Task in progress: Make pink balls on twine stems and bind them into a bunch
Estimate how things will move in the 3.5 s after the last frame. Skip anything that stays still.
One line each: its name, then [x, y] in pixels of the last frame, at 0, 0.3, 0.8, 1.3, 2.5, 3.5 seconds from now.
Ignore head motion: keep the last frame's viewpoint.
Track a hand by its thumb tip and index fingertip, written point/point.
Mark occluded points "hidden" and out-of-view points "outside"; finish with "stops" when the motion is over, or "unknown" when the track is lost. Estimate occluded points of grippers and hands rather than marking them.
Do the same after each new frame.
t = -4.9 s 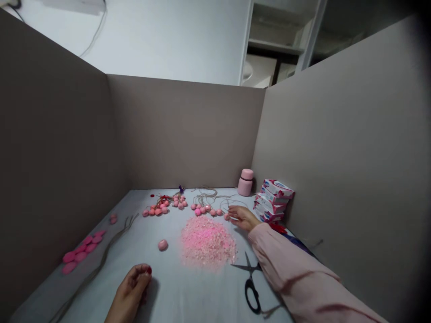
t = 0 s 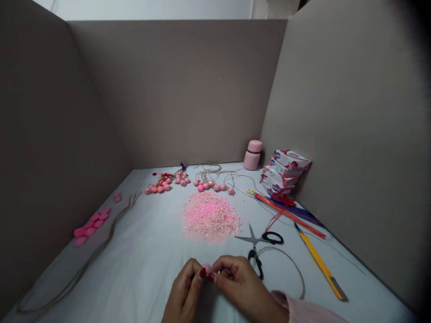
pink ball: [207, 269] [206, 270] [207, 269] [207, 270] [199, 262] [202, 265]
left hand: [203, 266]/[202, 285] [198, 261]/[197, 290] [207, 268]/[204, 288] [206, 265]/[201, 287] [202, 260]/[202, 251] [205, 267]/[204, 260]
right hand: [208, 274]/[208, 283] [209, 276]/[205, 285] [207, 275]/[209, 279] [210, 275]/[207, 281] [218, 259]/[217, 268] [219, 267]/[214, 274]

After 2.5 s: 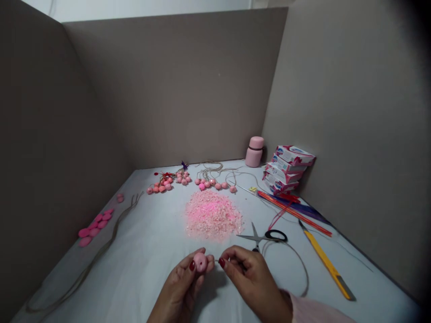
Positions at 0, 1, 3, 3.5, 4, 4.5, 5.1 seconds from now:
short length of twine: [281, 244] [283, 244] [154, 276] [154, 254] [155, 248] [155, 248] [157, 243]
left hand: [202, 261]/[204, 251] [206, 267]/[205, 260] [133, 265]/[124, 246] [211, 281]/[221, 275] [195, 268]/[200, 270] [212, 270]/[219, 256] [212, 270]/[221, 256]
right hand: [220, 259]/[219, 268] [221, 267]/[215, 274] [209, 272]/[210, 282] [223, 276]/[214, 268] [223, 270]/[223, 281] unknown

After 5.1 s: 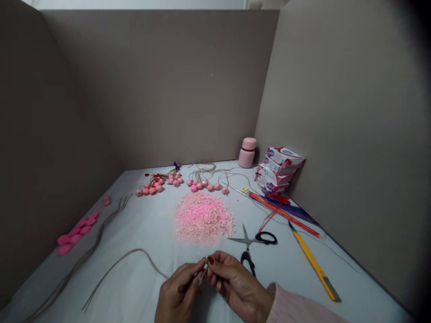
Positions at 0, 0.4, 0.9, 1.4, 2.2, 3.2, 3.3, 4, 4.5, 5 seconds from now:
left hand: [201, 277]/[209, 262] [201, 273]/[208, 272] [199, 269]/[201, 279] [201, 269]/[202, 277] [202, 270]/[200, 287] [199, 280]/[205, 276] [199, 280]/[206, 276] [199, 276]/[203, 278] [201, 279]/[206, 274] [198, 281]/[209, 278]
right hand: [207, 261]/[211, 264] [203, 265]/[209, 269] [207, 273]/[201, 279] [208, 274]/[200, 282] [215, 277]/[197, 282] [209, 271]/[201, 277] [209, 270]/[204, 277] [209, 270]/[205, 274] [207, 272]/[200, 281] [209, 269]/[203, 281]

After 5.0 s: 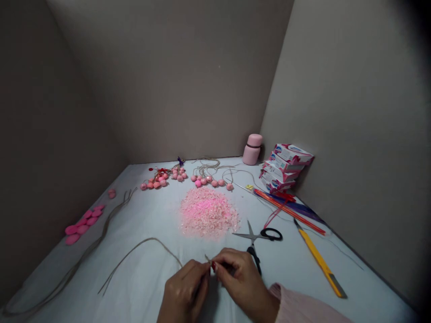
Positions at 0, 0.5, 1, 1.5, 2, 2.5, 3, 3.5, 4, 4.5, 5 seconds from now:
left hand: [205, 274]/[215, 271] [208, 270]/[212, 271] [208, 266]/[212, 271] [208, 267]/[211, 269] [209, 265]/[212, 270] [207, 267]/[210, 271] [206, 270]/[213, 269] [205, 268]/[211, 264] stops

